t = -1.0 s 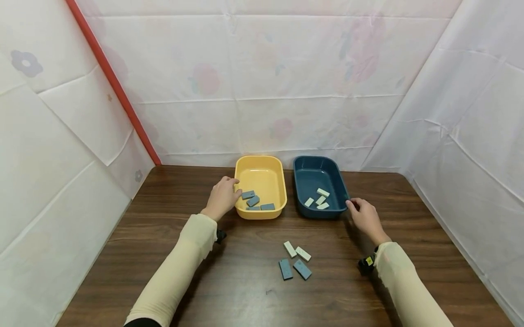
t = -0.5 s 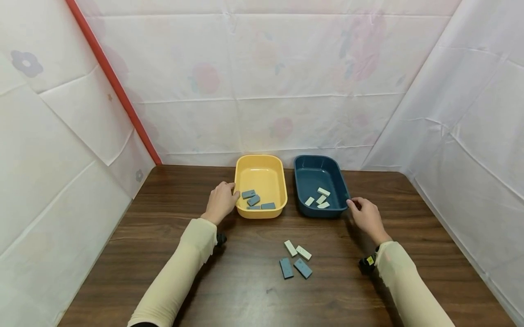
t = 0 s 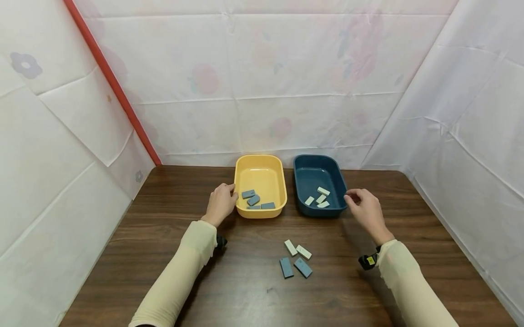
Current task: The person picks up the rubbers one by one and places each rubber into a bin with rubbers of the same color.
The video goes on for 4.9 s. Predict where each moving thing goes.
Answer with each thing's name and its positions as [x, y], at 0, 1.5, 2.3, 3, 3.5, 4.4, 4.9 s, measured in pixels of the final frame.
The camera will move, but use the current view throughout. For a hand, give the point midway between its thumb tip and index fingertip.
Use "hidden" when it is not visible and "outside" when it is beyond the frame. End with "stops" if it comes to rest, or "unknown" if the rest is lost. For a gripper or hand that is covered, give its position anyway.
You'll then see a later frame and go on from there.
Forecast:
small white rubber: [304, 252] [304, 252] [302, 252] [302, 242] [307, 226] [315, 190] [315, 188]
right hand: [340, 196] [294, 247] [292, 252] [293, 244] [297, 227] [307, 191] [307, 187]

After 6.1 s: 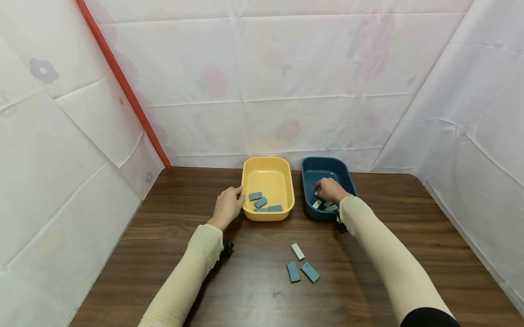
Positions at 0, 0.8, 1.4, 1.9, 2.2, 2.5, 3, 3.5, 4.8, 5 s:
left hand: [236, 191] [236, 191] [236, 190] [236, 191] [236, 191] [236, 191] [236, 191] [236, 190] [285, 244] [287, 253]
right hand: [309, 193] [312, 188] [322, 185] [337, 188] [345, 191] [351, 195] [354, 204] stops

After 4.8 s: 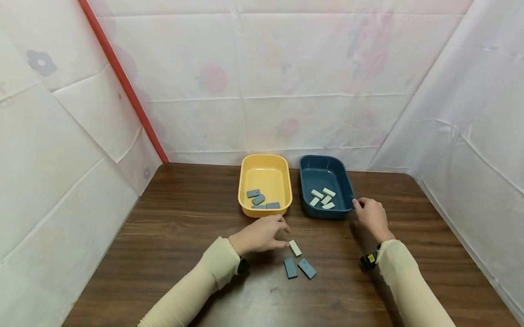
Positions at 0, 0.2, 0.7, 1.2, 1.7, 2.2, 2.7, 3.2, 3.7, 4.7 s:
blue-grey rubber: [290, 267] [290, 267] [290, 267] [292, 268] [292, 270] [291, 267] [291, 257] [291, 243] [285, 226] [269, 197]
left hand: [282, 241] [284, 250] [288, 270] [288, 277] [286, 279] [285, 274] [288, 263] [289, 248] [283, 229] [267, 199]

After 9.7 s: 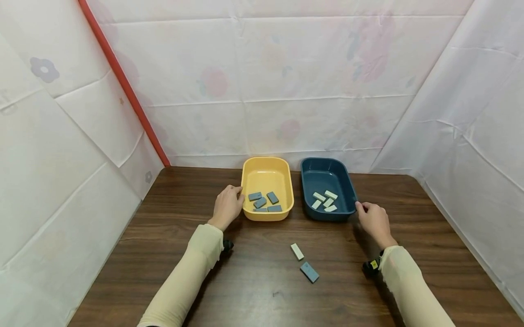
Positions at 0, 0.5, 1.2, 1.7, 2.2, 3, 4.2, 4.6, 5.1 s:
small white rubber: [297, 252] [297, 252] [297, 252] [297, 252] [297, 252] [297, 252] [297, 238] [304, 222] [316, 203]
right hand: [352, 206] [356, 203] [339, 200] [317, 209] [297, 223] [285, 250] [288, 240] [295, 223] [307, 205]

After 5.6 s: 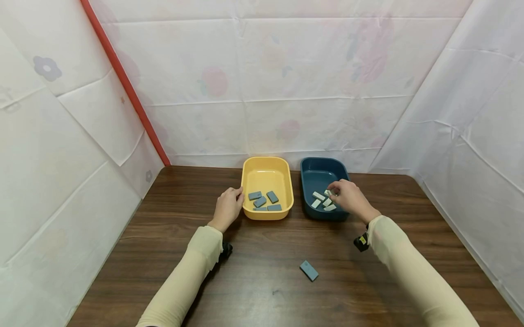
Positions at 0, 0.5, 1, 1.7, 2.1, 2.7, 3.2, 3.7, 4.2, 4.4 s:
small white rubber: [332, 193] [334, 193] [334, 199] hidden hidden [338, 204] stops
right hand: [322, 194] [326, 192] [329, 199] [330, 201] [323, 197] [321, 188] [329, 188] [341, 193] [352, 199] [351, 202]

